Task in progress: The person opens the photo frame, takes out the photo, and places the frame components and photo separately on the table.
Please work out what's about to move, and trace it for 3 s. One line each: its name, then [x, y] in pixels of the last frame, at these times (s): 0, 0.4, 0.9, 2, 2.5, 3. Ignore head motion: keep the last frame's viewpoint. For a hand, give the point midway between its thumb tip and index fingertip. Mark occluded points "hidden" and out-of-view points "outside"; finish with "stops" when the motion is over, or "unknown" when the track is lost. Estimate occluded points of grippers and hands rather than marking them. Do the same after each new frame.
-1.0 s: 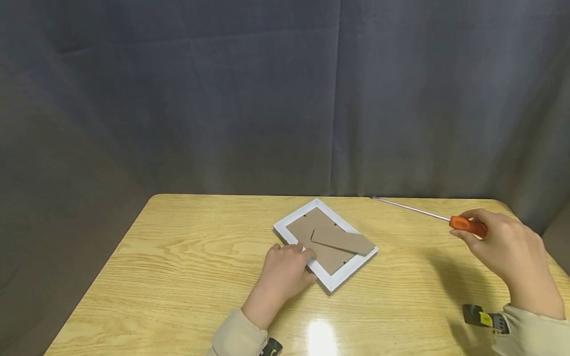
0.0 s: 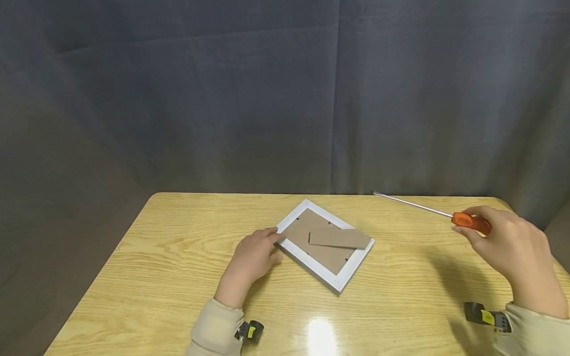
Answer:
orange-handled screwdriver: [444, 214] [442, 214] [442, 215] [437, 215] [433, 215] [429, 213]
left hand: [285, 242] [287, 242] [288, 247] [299, 253] [298, 245] [299, 240]
right hand: [452, 221] [451, 221] [451, 221] [445, 221] [442, 221] [436, 218]

